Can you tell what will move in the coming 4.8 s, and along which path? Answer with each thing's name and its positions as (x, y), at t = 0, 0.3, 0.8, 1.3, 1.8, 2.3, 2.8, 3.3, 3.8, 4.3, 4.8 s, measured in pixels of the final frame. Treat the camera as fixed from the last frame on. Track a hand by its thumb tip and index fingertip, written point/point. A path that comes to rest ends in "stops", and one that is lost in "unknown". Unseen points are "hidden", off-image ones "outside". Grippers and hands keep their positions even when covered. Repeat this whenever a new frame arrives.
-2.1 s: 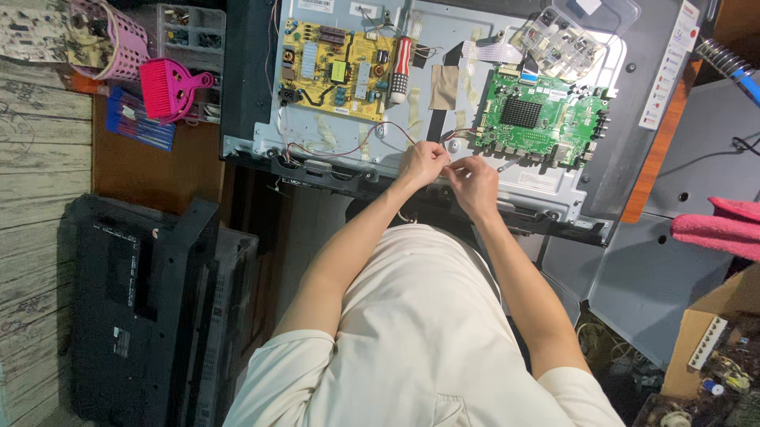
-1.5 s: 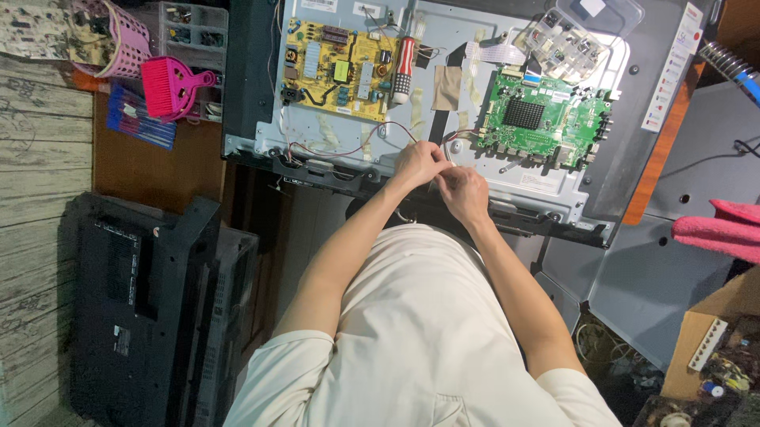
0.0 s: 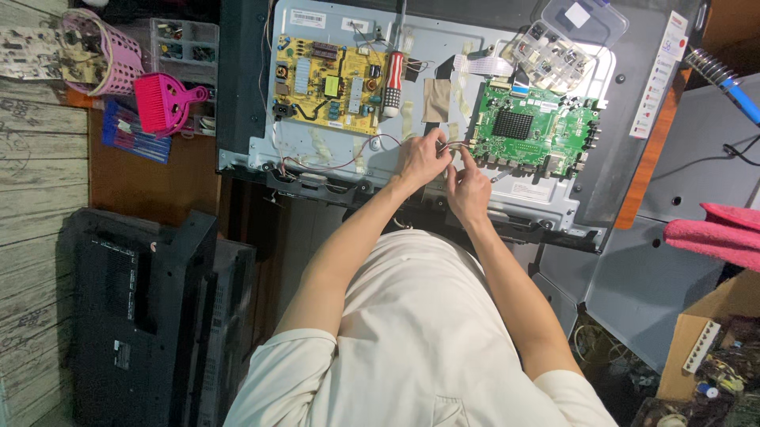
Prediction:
left hand: (445, 152)/(443, 143) (446, 151)/(443, 144) (444, 141)/(447, 133) (448, 150)/(447, 145) (450, 148)/(448, 142) (445, 154)/(445, 145) (442, 153)/(465, 137) (441, 157)/(446, 141) (432, 156)/(441, 147) (445, 141)/(452, 128) (456, 135)/(450, 134)
right hand: (450, 167)/(460, 149) (447, 169)/(464, 146) (451, 158)/(455, 148) (453, 151)/(455, 147) (450, 158)/(452, 151) (448, 155)/(451, 149) (449, 173)/(450, 158) (451, 165)/(456, 150) (454, 145)/(456, 140) (462, 133)/(459, 130) (455, 162)/(455, 140)

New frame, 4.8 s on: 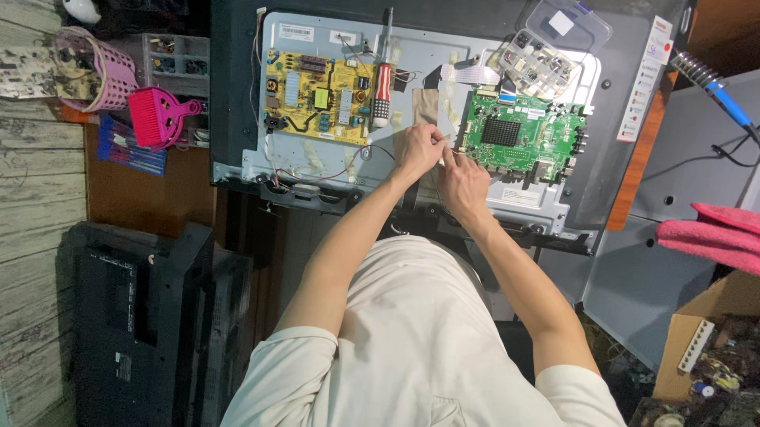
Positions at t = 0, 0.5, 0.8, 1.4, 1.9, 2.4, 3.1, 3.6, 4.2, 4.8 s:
thin grey-brown cable with white connectors: (252, 97) (252, 97) (252, 97) (252, 97) (252, 97) (252, 97) (252, 97) (250, 106) (196, 118) (227, 130)
left hand: (447, 143)/(441, 142) (445, 136)/(437, 133) (445, 132)/(432, 131) (446, 134)/(431, 134) (434, 139)/(433, 130) (426, 208)/(427, 201) (254, 177)/(246, 174) (276, 149)/(266, 149) (215, 141)/(216, 141) (267, 171)/(267, 168)
right hand: (446, 170)/(445, 148) (442, 175)/(446, 146) (442, 179)/(448, 142) (442, 186)/(446, 144) (439, 181)/(446, 142) (443, 181)/(442, 140) (376, 182)/(374, 165) (347, 189)/(345, 178) (330, 189)/(327, 182) (254, 151)/(268, 126)

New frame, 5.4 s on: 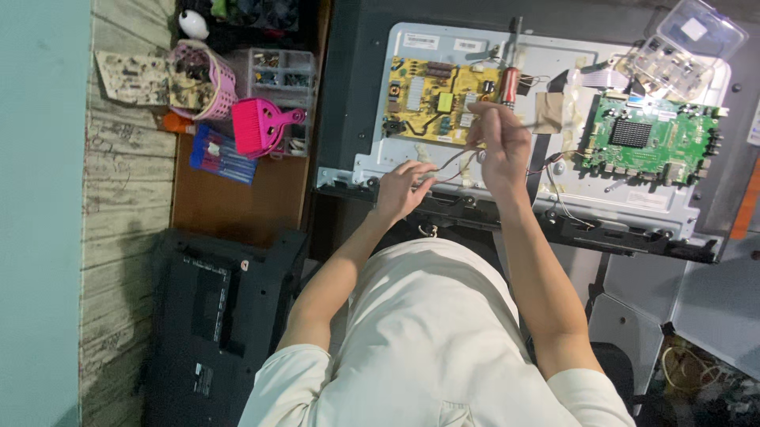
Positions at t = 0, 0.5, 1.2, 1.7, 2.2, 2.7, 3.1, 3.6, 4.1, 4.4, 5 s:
screwdriver with stars-and-stripes handle: (512, 72) (512, 72) (512, 72) (512, 72) (512, 72) (512, 72) (512, 72) (512, 72) (512, 72) (509, 73) (575, 58)
thin grey-brown cable with white connectors: (471, 147) (501, 172) (489, 204) (490, 194) (490, 187) (494, 170) (486, 165) (494, 153) (486, 152) (482, 151) (507, 141)
left hand: (435, 176)/(436, 169) (476, 134)/(480, 128) (473, 145)/(474, 129) (470, 149)/(475, 141) (451, 150)/(449, 129) (457, 155)/(464, 151) (454, 144)/(460, 138) (445, 136)/(445, 133) stops
right hand: (490, 111)/(469, 107) (501, 163)/(482, 168) (528, 198)/(505, 201) (535, 186)/(517, 184) (571, 181)/(562, 169) (531, 143)/(529, 137) (501, 113)/(519, 120) (527, 115)/(543, 109) (501, 109)/(528, 92) (490, 113)/(512, 106) (545, 58)/(542, 75)

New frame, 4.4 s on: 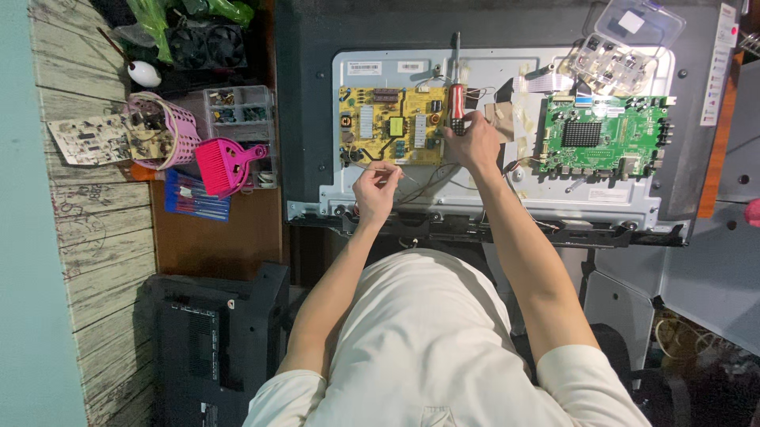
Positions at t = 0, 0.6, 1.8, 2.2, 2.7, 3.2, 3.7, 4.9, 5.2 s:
screwdriver with stars-and-stripes handle: (457, 88) (518, 68) stops
thin grey-brown cable with white connectors: (435, 179) (457, 166) (457, 166) (457, 173) (475, 167) (495, 125) (481, 149) (489, 131) (487, 132)
left hand: (399, 171)/(396, 171) (403, 169)/(399, 169) (406, 173)/(401, 173) (422, 172)/(421, 161) (445, 128)/(447, 123) (512, 112)/(496, 120) (454, 104)/(447, 97) (487, 133)/(486, 132) (491, 136)/(487, 128)
right hand: (444, 131)/(465, 121) (484, 76)/(488, 89) (487, 154)/(491, 151) (486, 161)/(492, 156) (514, 158)/(518, 149) (525, 177)/(525, 172) (517, 191)/(515, 184) (498, 140)/(501, 131) (490, 135)/(487, 139)

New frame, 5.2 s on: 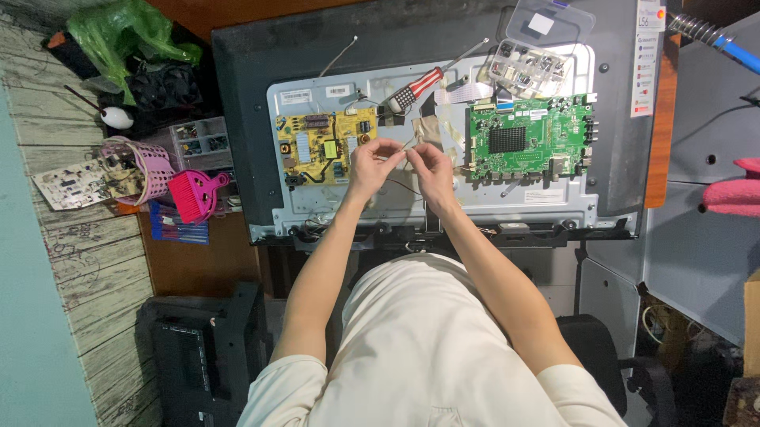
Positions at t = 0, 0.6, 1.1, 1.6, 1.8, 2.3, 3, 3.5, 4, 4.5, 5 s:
thin grey-brown cable with white connectors: (404, 148) (411, 146) (425, 142) (452, 154) (469, 163) (488, 176) (503, 196) (485, 196) (481, 185) (499, 171) (527, 137)
left hand: (405, 153)/(401, 145) (389, 123)/(392, 124) (375, 121)/(376, 125) (395, 128)/(394, 123) (412, 133)/(411, 130) (444, 143)/(443, 141) (460, 144)/(459, 142) (459, 124)/(459, 121) (455, 104)/(455, 100) (442, 99)/(439, 98) (441, 108)/(440, 113)
right hand: (409, 150)/(408, 153) (412, 163)/(415, 162) (449, 157)/(450, 157) (498, 182)/(497, 173) (515, 187)/(525, 169) (534, 191)/(538, 186) (486, 207)/(485, 204) (482, 207)/(479, 202) (486, 209)/(487, 197) (549, 207)/(550, 206) (629, 143)/(632, 144)

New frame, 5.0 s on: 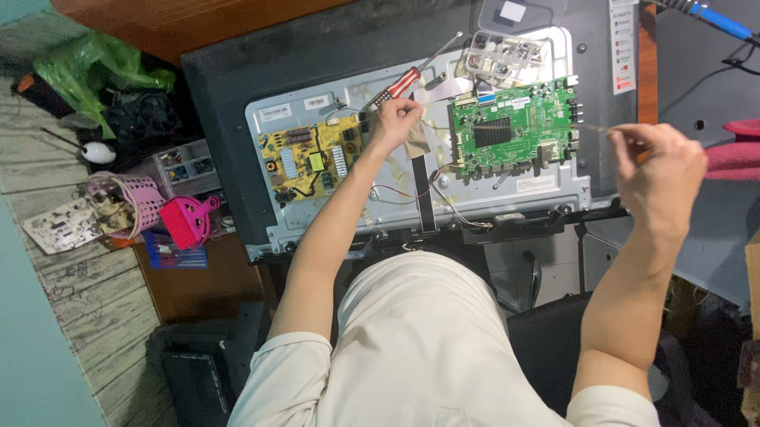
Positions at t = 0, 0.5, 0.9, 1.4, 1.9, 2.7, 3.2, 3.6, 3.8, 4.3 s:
thin grey-brown cable with white connectors: (511, 130) (510, 107) (488, 175) (487, 185) (469, 202) (413, 144) (398, 158) (384, 174) stops
left hand: (421, 109)/(421, 115) (419, 118)/(421, 120) (411, 149)/(414, 151) (408, 153)/(409, 146) (402, 160)/(400, 143) (391, 169)/(388, 152) (355, 167)/(353, 156) (317, 187)/(327, 201) (321, 194)/(323, 216) (345, 210)/(344, 211)
right hand: (613, 128)/(616, 128) (628, 67)/(596, 94) (547, 89)/(529, 118) (538, 103)/(518, 131) (524, 149)/(510, 173) (525, 175)/(531, 165) (545, 175)/(548, 160) (472, 166)/(471, 162) (450, 168)/(451, 165) (419, 183)/(419, 178)

